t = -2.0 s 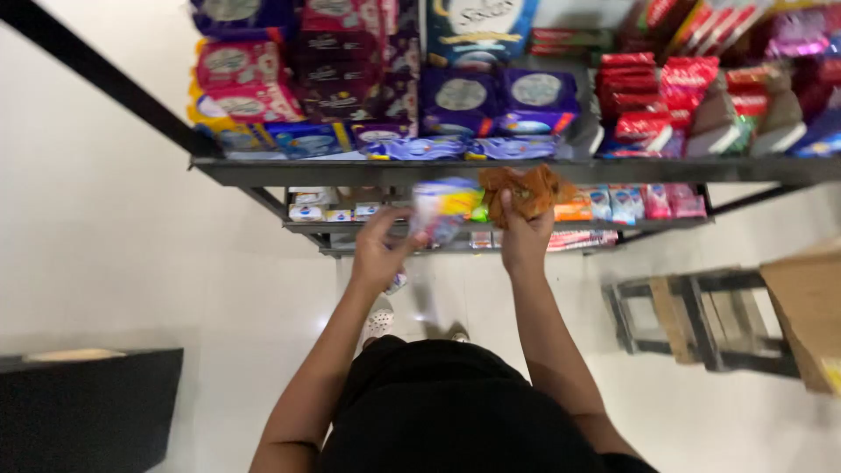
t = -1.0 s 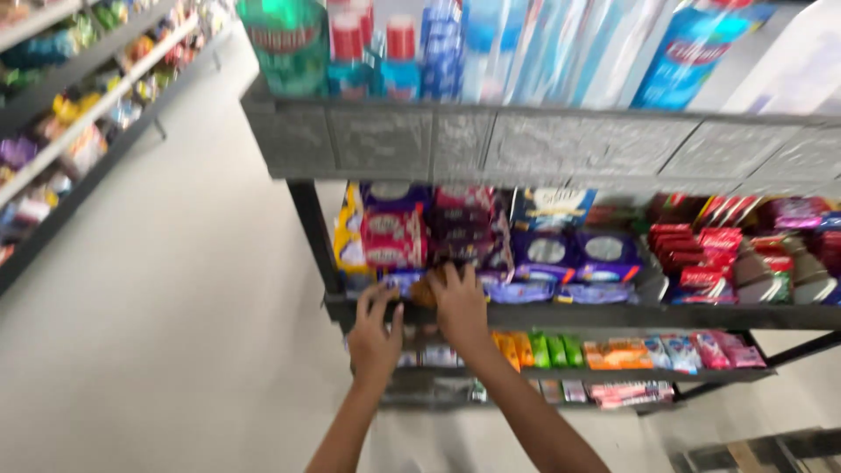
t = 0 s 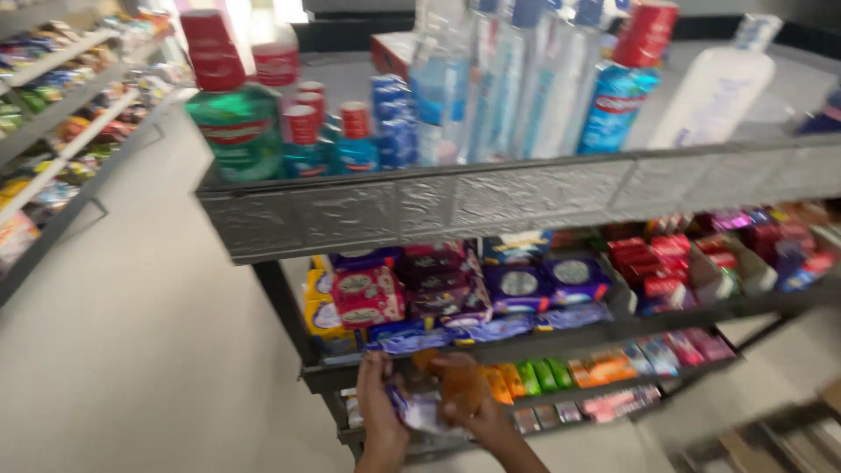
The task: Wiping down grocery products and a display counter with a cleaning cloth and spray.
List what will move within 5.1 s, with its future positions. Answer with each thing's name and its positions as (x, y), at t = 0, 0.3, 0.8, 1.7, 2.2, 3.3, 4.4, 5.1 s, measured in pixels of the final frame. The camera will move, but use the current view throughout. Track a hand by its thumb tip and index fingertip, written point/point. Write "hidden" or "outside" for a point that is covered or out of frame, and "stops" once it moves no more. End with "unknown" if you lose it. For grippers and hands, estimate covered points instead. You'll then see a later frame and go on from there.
orange cleaning cloth: (459, 386) (534, 425) (675, 441) (685, 459) (673, 403) (596, 322) (552, 355) (401, 244)
lavender sanitary pad pack: (420, 410) (489, 406) (608, 440) (589, 406) (640, 417) (566, 311) (579, 305) (579, 305)
left hand: (380, 353)/(389, 358) (456, 351)/(467, 357) (613, 405)/(613, 399) (569, 366)/(584, 372) (645, 445)/(620, 421) (559, 320)/(554, 286) (568, 361)/(544, 328) (251, 285)/(225, 260)
right hand: (444, 405)/(441, 363) (502, 435)/(507, 398) (646, 436)/(668, 398) (679, 462)/(655, 442) (653, 402)/(665, 381) (604, 329)/(595, 300) (556, 376)/(555, 329) (399, 270)/(403, 254)

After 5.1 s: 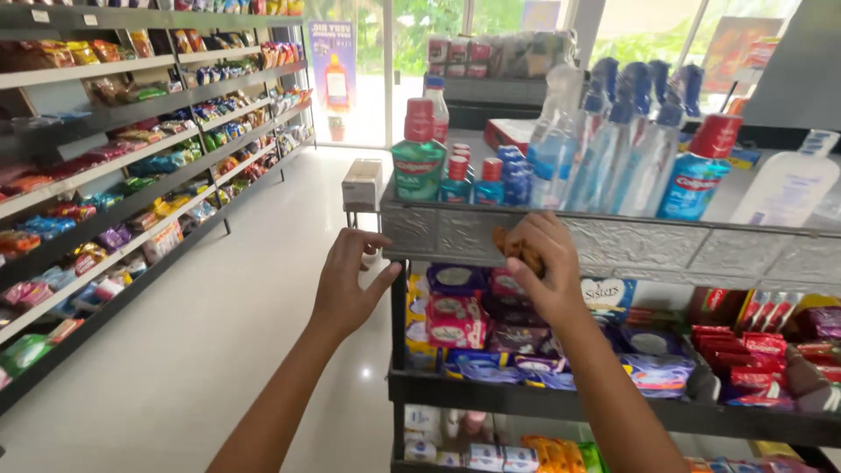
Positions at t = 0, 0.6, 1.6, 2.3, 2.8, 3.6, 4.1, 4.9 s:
orange cleaning cloth: (518, 248) (467, 210) (342, 212) (377, 152) (408, 140) (375, 139) (411, 202) (401, 91)
large green Colgate mouthwash bottle: (418, 160) (418, 160) (418, 160) (418, 160) (418, 160) (418, 160) (425, 160) (404, 114)
left hand: (399, 266)/(385, 246) (385, 204)/(380, 180) (401, 157)/(392, 138) (431, 166)/(469, 132) (439, 141)/(459, 120) (391, 126)/(389, 110) (409, 133)/(446, 98) (394, 110)/(407, 59)
right hand: (513, 266)/(517, 257) (448, 197)/(466, 163) (344, 223)/(339, 213) (377, 149)/(378, 151) (408, 129)/(420, 131) (385, 130)/(377, 116) (435, 163)/(448, 150) (385, 72)/(420, 84)

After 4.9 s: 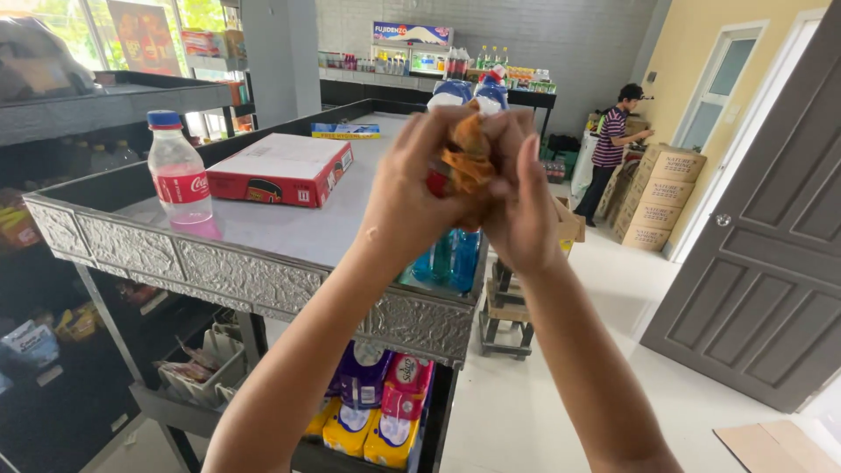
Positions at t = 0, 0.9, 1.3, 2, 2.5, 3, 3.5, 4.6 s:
orange cleaning cloth: (469, 160) (385, 156) (389, 164) (406, 211) (800, 303) (692, 339) (617, 273) (540, 197)
large green Colgate mouthwash bottle: (440, 191) (346, 231) (345, 235) hidden hidden (663, 384) (600, 298) (554, 200)
bunch of small red-capped mouthwash bottles: (449, 256) (442, 244) (435, 246) (497, 265) (795, 354) (711, 391) (643, 301) (583, 212)
left hand: (498, 187)/(468, 116) (390, 161)/(363, 122) (394, 169)/(371, 134) (422, 228)/(374, 196) (837, 341)/(795, 297) (701, 336)/(686, 328) (621, 267)/(614, 266) (536, 193)/(532, 195)
right hand: (540, 139)/(478, 144) (415, 216)/(424, 199) (411, 215)/(420, 202) (454, 257)/(514, 249) (771, 337)/(830, 333) (717, 364)/(737, 362) (644, 276)/(658, 275) (588, 195)/(594, 198)

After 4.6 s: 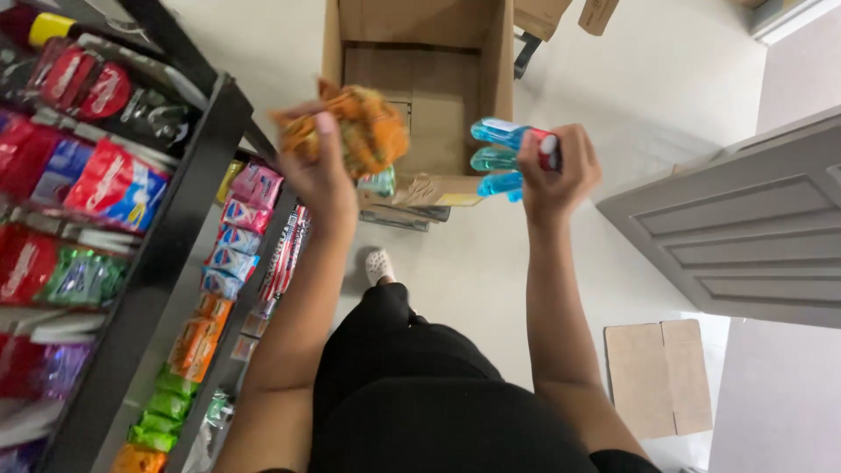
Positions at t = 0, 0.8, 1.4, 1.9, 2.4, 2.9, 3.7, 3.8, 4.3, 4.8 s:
orange cleaning cloth: (348, 131) (427, 141) (427, 199) (426, 409) outside outside hidden hidden outside hidden
large green Colgate mouthwash bottle: (377, 179) (413, 157) (435, 143) (489, 211) hidden hidden hidden hidden hidden hidden
bunch of small red-capped mouthwash bottles: (510, 158) (462, 165) hidden hidden hidden hidden hidden hidden hidden hidden
left hand: (323, 120)/(323, 111) (413, 122)/(412, 125) (398, 194)/(390, 199) (392, 404)/(388, 408) outside outside unknown
right hand: (535, 130)/(549, 148) (467, 146)/(464, 148) (453, 161)/(448, 152) (425, 393)/(403, 388) outside outside unknown

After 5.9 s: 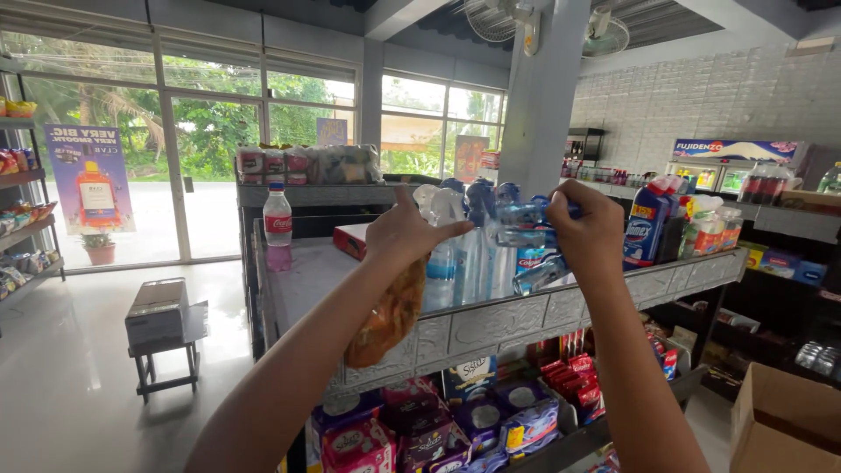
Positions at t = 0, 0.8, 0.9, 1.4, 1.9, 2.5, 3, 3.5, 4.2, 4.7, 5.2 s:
orange cleaning cloth: (389, 313) (399, 320) (399, 319) (391, 316) (390, 290) (396, 293) (485, 377) outside outside (840, 410) (791, 431)
bunch of small blue bottles: (528, 243) (512, 264) (506, 268) (496, 264) (488, 268) (499, 276) (565, 320) outside outside outside outside
bunch of mostly white-trigger spray bottles: (442, 250) (436, 250) (439, 250) (420, 250) (430, 250) (431, 236) (480, 238) (747, 449) outside outside (815, 411)
bunch of blue-trigger spray bottles: (481, 250) (481, 250) (480, 232) (471, 244) (476, 236) (474, 234) (557, 246) (829, 467) outside outside outside
left hand: (469, 231)/(397, 190) (450, 237)/(430, 208) (459, 237)/(435, 217) (444, 214)/(412, 208) (445, 224)/(435, 216) (464, 221)/(442, 197) (516, 218)/(483, 181) (781, 429)/(731, 367) outside outside (831, 408)/(803, 387)
right hand: (559, 193)/(558, 195) (512, 213)/(520, 194) (498, 216)/(501, 187) (481, 220)/(497, 198) (473, 213)/(498, 195) (492, 218)/(499, 221) (577, 240)/(580, 241) outside outside outside outside

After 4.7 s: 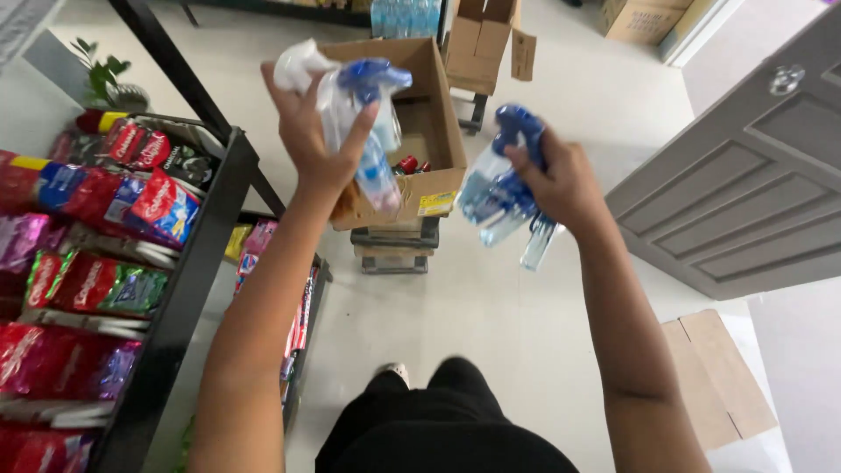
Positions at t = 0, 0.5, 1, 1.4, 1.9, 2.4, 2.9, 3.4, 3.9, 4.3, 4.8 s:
orange cleaning cloth: (347, 204) (340, 187) (336, 178) (342, 199) (342, 199) hidden hidden hidden hidden hidden hidden
bunch of small blue bottles: (513, 217) (425, 88) (409, 123) (403, 109) (403, 109) hidden hidden hidden hidden hidden hidden
bunch of mostly white-trigger spray bottles: (357, 125) (361, 110) (374, 151) (370, 165) (370, 165) (370, 165) hidden hidden hidden hidden hidden
bunch of blue-trigger spray bottles: (499, 164) (413, 103) (408, 150) (417, 153) (417, 153) (417, 153) hidden hidden hidden hidden hidden
left hand: (373, 108)/(328, 65) (373, 95)/(344, 75) (371, 172)/(387, 136) (377, 205)/(379, 192) (364, 191)/(352, 178) outside/(313, 468) outside unknown
right hand: (504, 155)/(509, 140) (412, 80)/(413, 60) (412, 148)/(394, 127) (420, 133)/(412, 124) (370, 162)/(359, 151) (315, 450)/(294, 454) outside unknown

